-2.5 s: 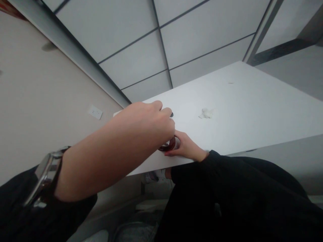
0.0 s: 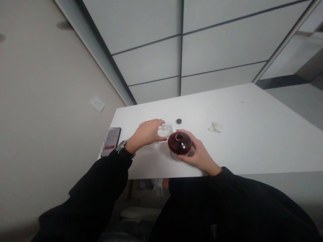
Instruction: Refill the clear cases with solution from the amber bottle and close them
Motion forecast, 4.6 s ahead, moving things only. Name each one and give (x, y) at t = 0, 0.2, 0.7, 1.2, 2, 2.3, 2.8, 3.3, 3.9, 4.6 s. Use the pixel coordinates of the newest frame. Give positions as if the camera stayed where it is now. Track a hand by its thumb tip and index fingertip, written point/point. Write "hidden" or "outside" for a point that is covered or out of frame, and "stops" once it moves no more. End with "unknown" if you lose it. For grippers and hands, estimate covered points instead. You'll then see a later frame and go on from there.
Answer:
amber bottle: (180, 144) (180, 144) (177, 148) (176, 150) stops
clear square bottle: (166, 130) (164, 126) (151, 138) (150, 147) (153, 147) (154, 147) (155, 146) stops
left hand: (168, 138)/(166, 124) (167, 133)/(165, 118) (152, 146)/(150, 129) (152, 156)/(156, 140) (154, 154)/(163, 141) (153, 153)/(163, 141) (154, 153)/(163, 141) (154, 153)/(163, 133) (153, 153)/(160, 135) (152, 153)/(160, 133)
right hand: (174, 156)/(176, 132) (174, 157)/(176, 132) (173, 163)/(171, 134) (172, 167)/(171, 131) stops

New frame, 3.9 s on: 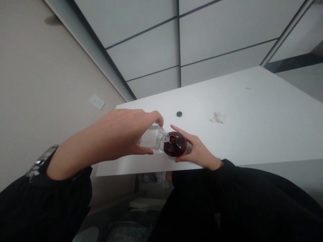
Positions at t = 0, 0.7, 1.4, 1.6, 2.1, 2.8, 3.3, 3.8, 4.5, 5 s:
left hand: (150, 148)/(157, 129) (149, 148)/(157, 127) (153, 146)/(159, 125) (151, 146)/(159, 121) (152, 147)/(159, 125) (152, 142)/(167, 124) (157, 145)/(162, 124) (158, 145)/(165, 127) (161, 145)/(170, 131) (161, 145)/(171, 131)

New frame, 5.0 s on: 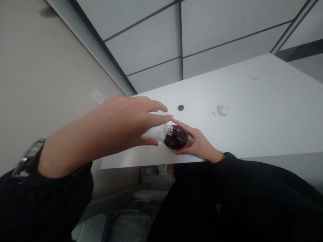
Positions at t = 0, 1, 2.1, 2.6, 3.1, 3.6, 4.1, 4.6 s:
amber bottle: (177, 137) (178, 138) (190, 141) (188, 141) (186, 141) (176, 142) (174, 142) (174, 143)
clear square bottle: (156, 132) (161, 133) (147, 146) (146, 148) (144, 150) (138, 147) (143, 142) (144, 138)
left hand: (161, 139)/(172, 124) (167, 144)/(169, 130) (152, 167)/(148, 134) unknown
right hand: (172, 154)/(170, 118) (173, 154)/(170, 121) (184, 155)/(182, 129) unknown

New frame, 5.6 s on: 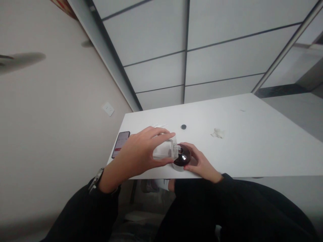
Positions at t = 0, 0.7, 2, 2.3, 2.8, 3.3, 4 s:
clear square bottle: (166, 149) (169, 147) (172, 147) (172, 146) (173, 146) (175, 145) (179, 147)
left hand: (171, 158)/(173, 136) (172, 156)/(177, 137) (171, 154)/(179, 137) (173, 156)/(179, 138) (175, 155)/(180, 138) (176, 153)/(179, 138) (179, 155)/(180, 139)

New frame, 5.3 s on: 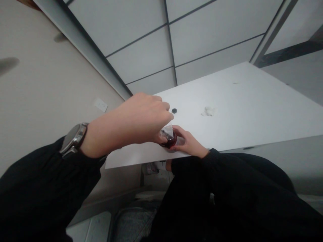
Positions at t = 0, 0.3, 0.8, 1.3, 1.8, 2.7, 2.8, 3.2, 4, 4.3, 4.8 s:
amber bottle: (171, 139) (170, 139) (170, 139) (169, 138) (167, 138) (170, 138) (173, 137) (181, 135) (170, 135) (170, 134) (168, 133)
clear square bottle: hidden hidden hidden hidden (147, 131) (144, 132) (145, 133) (162, 144) stops
clear square bottle: (167, 131) (167, 132) (167, 132) (159, 127) (147, 110) (161, 122) stops
left hand: (163, 134)/(160, 125) (165, 134)/(163, 126) (165, 133)/(163, 125) (161, 133)/(164, 118) (146, 120)/(146, 101) (149, 137)/(140, 116) (148, 140)/(140, 123) (162, 152)/(154, 136) stops
right hand: (168, 149)/(165, 129) (168, 150)/(165, 129) (168, 150)/(165, 129) (168, 150)/(165, 128) (167, 150)/(164, 129) (167, 151)/(171, 129) (168, 151)/(173, 130) (178, 146)/(181, 126) (176, 139)/(165, 124) (177, 138)/(163, 125) (176, 136)/(159, 124)

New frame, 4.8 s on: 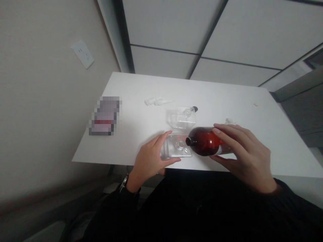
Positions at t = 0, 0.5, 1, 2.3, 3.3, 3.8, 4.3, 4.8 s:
amber bottle: (208, 141) (208, 140) (210, 139) (213, 139) (216, 138) (219, 138) (221, 137) (222, 136)
right hand: (209, 146)/(213, 127) (209, 146)/(212, 127) (211, 144)/(214, 125) (215, 143)/(217, 125) (219, 141)/(222, 125) (220, 141)/(225, 124) (222, 141)/(227, 124) (222, 142)/(229, 124)

